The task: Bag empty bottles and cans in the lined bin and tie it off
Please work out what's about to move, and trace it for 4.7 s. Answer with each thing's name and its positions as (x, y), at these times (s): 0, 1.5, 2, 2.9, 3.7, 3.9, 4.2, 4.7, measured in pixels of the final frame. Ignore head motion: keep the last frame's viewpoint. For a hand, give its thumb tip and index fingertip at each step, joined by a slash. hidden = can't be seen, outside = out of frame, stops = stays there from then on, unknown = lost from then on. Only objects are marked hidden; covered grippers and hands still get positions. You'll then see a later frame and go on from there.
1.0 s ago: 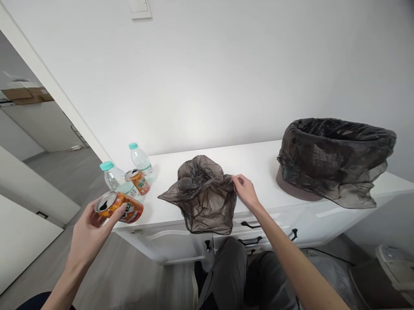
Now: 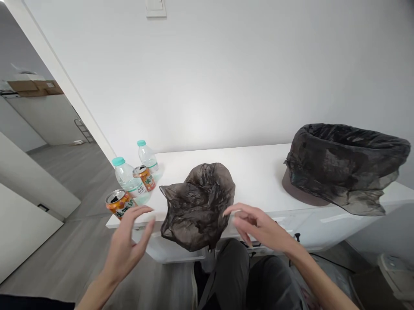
loose black plastic bag: (197, 207) (212, 210) (211, 203) (206, 192) (214, 205) (207, 205) (204, 202) (199, 196)
right hand: (232, 214)/(229, 218) (246, 202)/(241, 186) (248, 217)/(239, 196) (248, 195)/(250, 198) (222, 185)/(220, 180) (205, 172)/(205, 171) (192, 195)/(190, 183) (199, 225)/(196, 197)

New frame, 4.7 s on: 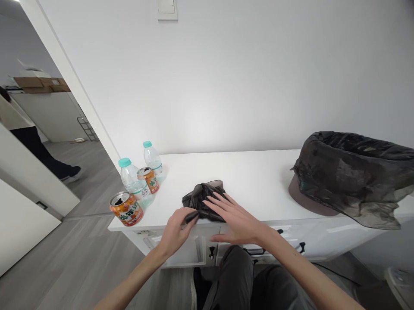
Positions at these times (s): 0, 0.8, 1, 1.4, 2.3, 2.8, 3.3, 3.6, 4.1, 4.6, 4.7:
loose black plastic bag: (206, 201) (209, 202) (210, 198) (209, 199) (210, 198) (250, 170) (263, 166) (262, 166) (266, 166) stops
left hand: (196, 219)/(199, 216) (204, 207)/(209, 195) (203, 211)/(209, 197) (202, 208)/(209, 196) (189, 197)/(192, 188) (192, 198)/(193, 192) (195, 201)/(194, 193) stops
right hand: (207, 231)/(203, 202) (216, 192)/(216, 187) (200, 201)/(197, 189) (204, 202)/(205, 190) (190, 214)/(194, 200) (239, 175)/(240, 170) (254, 170)/(255, 165) (253, 174)/(255, 165) (248, 186)/(250, 176) (249, 192)/(250, 181) (249, 192)/(251, 182)

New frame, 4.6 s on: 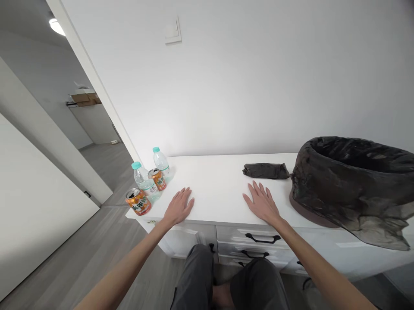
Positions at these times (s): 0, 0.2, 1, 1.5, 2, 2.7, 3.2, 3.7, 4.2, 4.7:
mauve plastic waste bin: (346, 187) (346, 187) (342, 187) (340, 188) (275, 185) (212, 182) (206, 180) stops
black bin liner: (354, 183) (354, 183) (354, 182) (354, 181) (288, 180) (224, 178) (217, 177) (230, 181) (225, 181) (223, 180)

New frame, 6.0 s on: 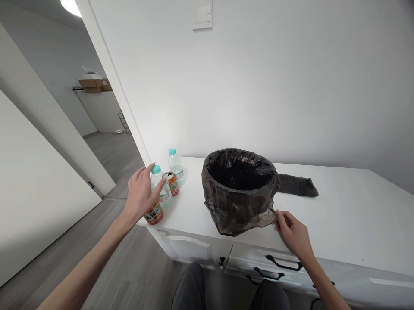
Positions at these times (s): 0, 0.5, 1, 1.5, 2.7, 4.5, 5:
black bin liner: (240, 189) (239, 188) (241, 189) (238, 181) stops
clear bottle with teal cap: (161, 186) (186, 179) (229, 167) (233, 173) hidden hidden hidden
orange soda can: (171, 183) (171, 183) (171, 183) (171, 183) (171, 183) (186, 125) (239, 179)

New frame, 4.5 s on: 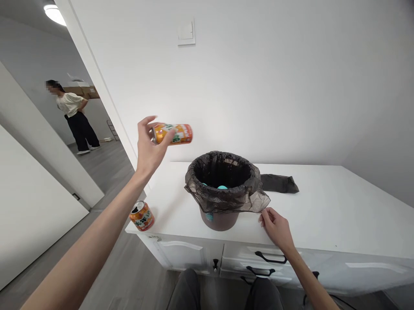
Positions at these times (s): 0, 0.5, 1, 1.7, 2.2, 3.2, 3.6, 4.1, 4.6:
black bin liner: (223, 181) (223, 181) (223, 181) (223, 181) (223, 181) (216, 195) (217, 192) (221, 182) (214, 171)
orange soda can: (173, 134) (224, 182) (224, 182) (224, 182) (224, 182) hidden hidden hidden hidden
orange soda can: (142, 216) (142, 216) (142, 220) (149, 194) (219, 166) (211, 185) (209, 193) (209, 193) hidden
left hand: (175, 136)/(158, 120) (195, 157)/(194, 143) (151, 207)/(147, 203) (141, 181)/(143, 181) (231, 166)/(224, 162) (235, 221)/(232, 213) (172, 198)/(166, 189) (182, 186)/(182, 188) (151, 166)/(142, 157)
right hand: (262, 209)/(261, 219) (262, 209)/(261, 217) (262, 211)/(259, 218) (262, 211)/(261, 219) (263, 209)/(261, 216) (258, 175)/(248, 184) (254, 170)/(257, 166) (264, 151)/(263, 143) (296, 169)/(305, 162)

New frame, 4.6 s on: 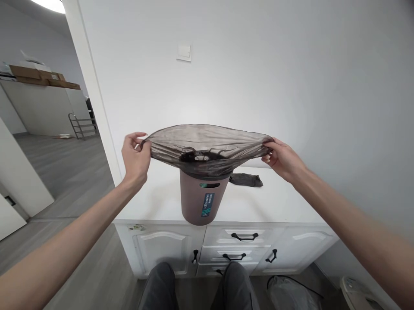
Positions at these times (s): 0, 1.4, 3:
left hand: (153, 145)/(147, 136) (185, 137)/(191, 138) unknown
right hand: (259, 146)/(264, 143) (236, 146)/(231, 144) (206, 129)/(207, 137)

